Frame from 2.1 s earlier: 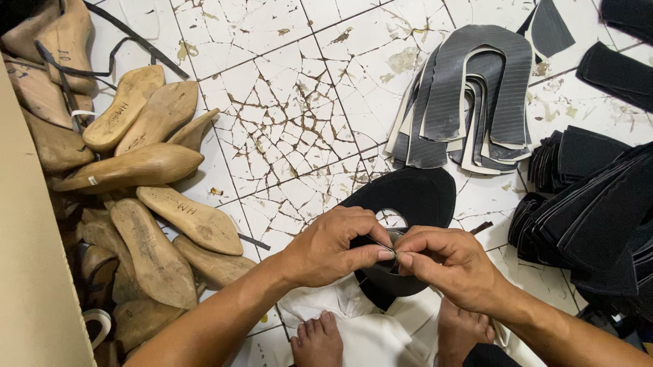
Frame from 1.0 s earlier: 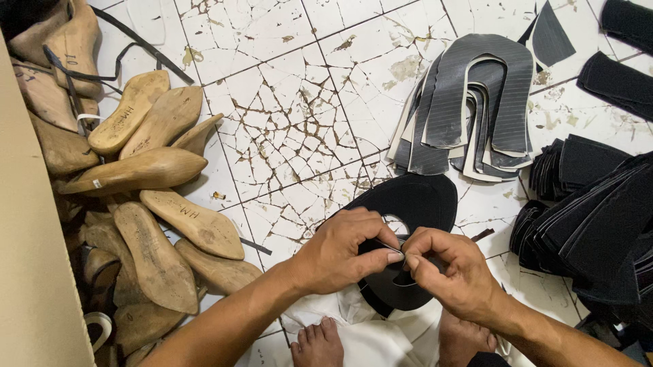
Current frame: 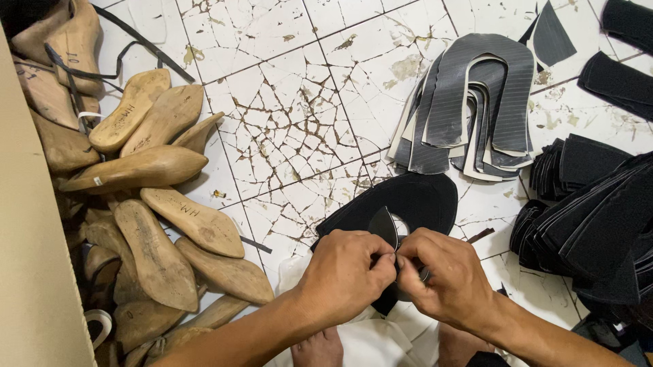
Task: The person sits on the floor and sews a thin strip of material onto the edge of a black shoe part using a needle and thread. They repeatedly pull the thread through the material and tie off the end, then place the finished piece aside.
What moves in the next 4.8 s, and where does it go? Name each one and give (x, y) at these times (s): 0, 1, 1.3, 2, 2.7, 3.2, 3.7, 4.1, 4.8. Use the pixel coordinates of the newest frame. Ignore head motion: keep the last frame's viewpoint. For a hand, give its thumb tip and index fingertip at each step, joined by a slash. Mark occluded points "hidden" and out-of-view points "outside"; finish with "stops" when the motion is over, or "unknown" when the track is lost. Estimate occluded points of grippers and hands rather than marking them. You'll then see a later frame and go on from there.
black and grey shoe upper piece: (394, 255) (396, 266) (393, 273) (396, 277) (396, 279) (395, 282) (399, 287) (397, 278) (389, 280)
left hand: (392, 260)/(388, 259) (386, 267)/(382, 268) (384, 264)/(380, 265) (385, 270)/(383, 268) (387, 273)/(384, 273) (382, 279)/(381, 280) (382, 271)/(386, 271) (384, 266)/(386, 262) (381, 268)/(377, 264)
right hand: (403, 261)/(407, 259) (402, 268)/(405, 264) (403, 265)/(400, 261) (407, 272)/(405, 263) (407, 273)/(405, 265) (407, 277)/(402, 269) (408, 271)/(404, 272) (405, 265)/(399, 266) (393, 275)/(394, 270)

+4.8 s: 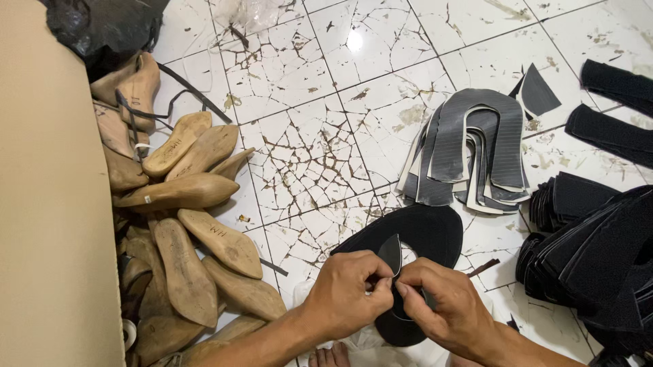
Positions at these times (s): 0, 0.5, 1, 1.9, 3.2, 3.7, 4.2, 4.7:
black and grey shoe upper piece: (398, 296) (398, 283) (384, 247) (377, 232) (383, 239) (381, 261) (377, 230) (374, 229)
left hand: (391, 283)/(387, 281) (377, 268)/(382, 265) (346, 230)/(358, 230) (373, 233)/(378, 226) (353, 237)/(345, 194) (376, 251)/(375, 237) (361, 246)/(366, 236) (330, 216)/(325, 208)
right hand: (402, 292)/(403, 287) (424, 275)/(417, 262) (406, 238)/(394, 231) (413, 254)/(412, 243) (398, 241)/(394, 238) (399, 267)/(392, 258) (401, 264)/(406, 248) (404, 253)/(395, 226)

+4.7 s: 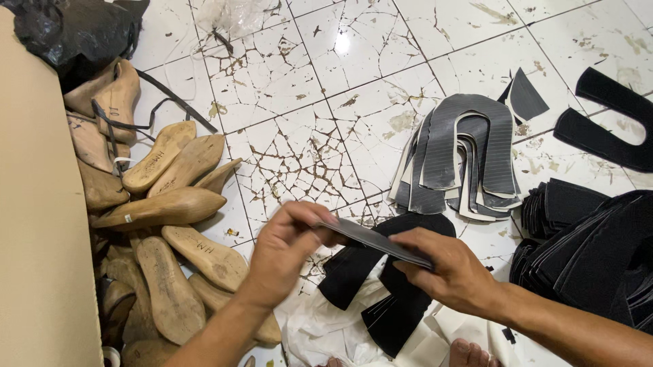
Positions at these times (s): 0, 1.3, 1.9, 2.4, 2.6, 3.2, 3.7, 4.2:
black and grey shoe upper piece: (367, 245) (375, 250) (385, 273) stops
left hand: (322, 234)/(316, 225) (360, 247)/(348, 208) (374, 266)/(381, 253) (377, 272)/(383, 261) (377, 271)/(383, 262) (383, 275)/(386, 269) stops
right hand: (399, 269)/(389, 241) (409, 255)/(406, 254) (401, 276)/(394, 280) (402, 275)/(393, 283) stops

